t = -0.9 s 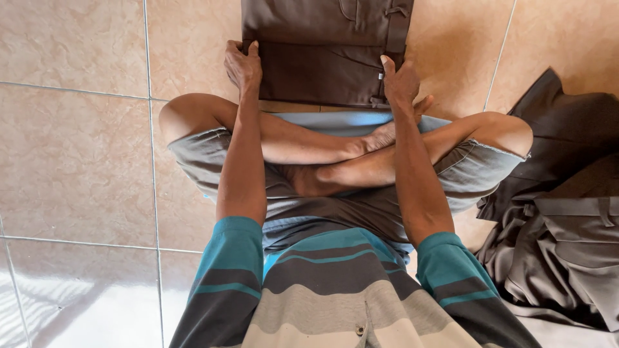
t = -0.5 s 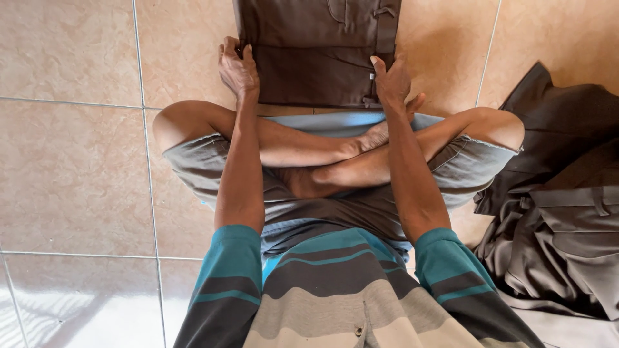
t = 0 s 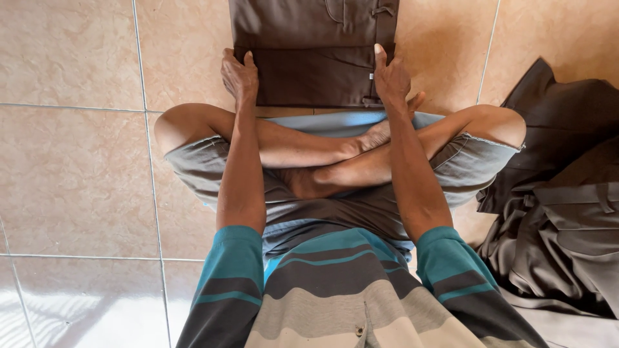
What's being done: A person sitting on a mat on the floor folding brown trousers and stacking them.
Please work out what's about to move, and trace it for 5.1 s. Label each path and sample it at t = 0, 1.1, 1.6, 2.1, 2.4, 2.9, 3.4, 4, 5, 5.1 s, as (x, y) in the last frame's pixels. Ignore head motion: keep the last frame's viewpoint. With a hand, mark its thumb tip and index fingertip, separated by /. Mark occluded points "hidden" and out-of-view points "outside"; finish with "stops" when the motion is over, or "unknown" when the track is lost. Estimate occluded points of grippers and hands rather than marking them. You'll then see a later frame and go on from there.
folded brown trousers: (314, 43) (321, 22) (321, 22) (321, 22) (321, 22) (321, 22) (321, 22) (327, 17) (247, 24) (207, 32)
left hand: (247, 53)/(233, 52) (264, 55)/(248, 33) (275, 58)/(254, 34) (274, 99)/(268, 46) (246, 85)/(252, 45) (275, 72)/(271, 39) (270, 66)/(270, 43) (264, 42)/(240, 42) (158, 58)/(155, 66) (113, 82)/(109, 88)
right hand: (380, 46)/(390, 64) (363, 50)/(390, 17) (336, 76)/(354, 40) (319, 91)/(339, 44) (315, 89)/(336, 41) (322, 86)/(340, 41) (371, 49)/(382, 27) (386, 40)/(415, 36) outside outside

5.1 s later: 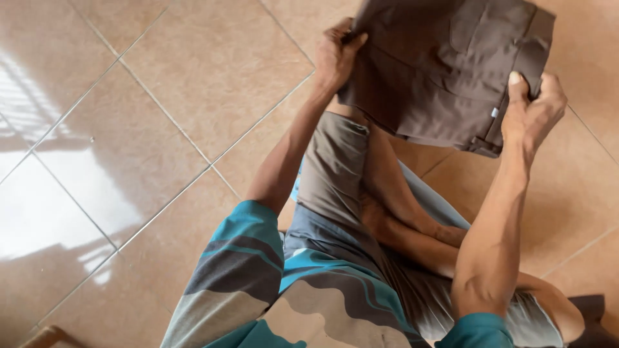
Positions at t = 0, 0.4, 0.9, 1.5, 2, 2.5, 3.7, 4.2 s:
folded brown trousers: (447, 70) (265, 43) (187, 86) (215, 93) (237, 92) (237, 92) hidden hidden
left hand: (365, 39)/(359, 40) (170, 50)/(168, 58) (148, 138)/(154, 150) (209, 148)/(177, 159) (290, 60)/(249, 46) outside outside outside
right hand: (518, 78)/(527, 92) (341, 8)/outside (242, 56)/(248, 44) (279, 98)/(279, 69) (384, 48)/(409, 10) outside outside outside

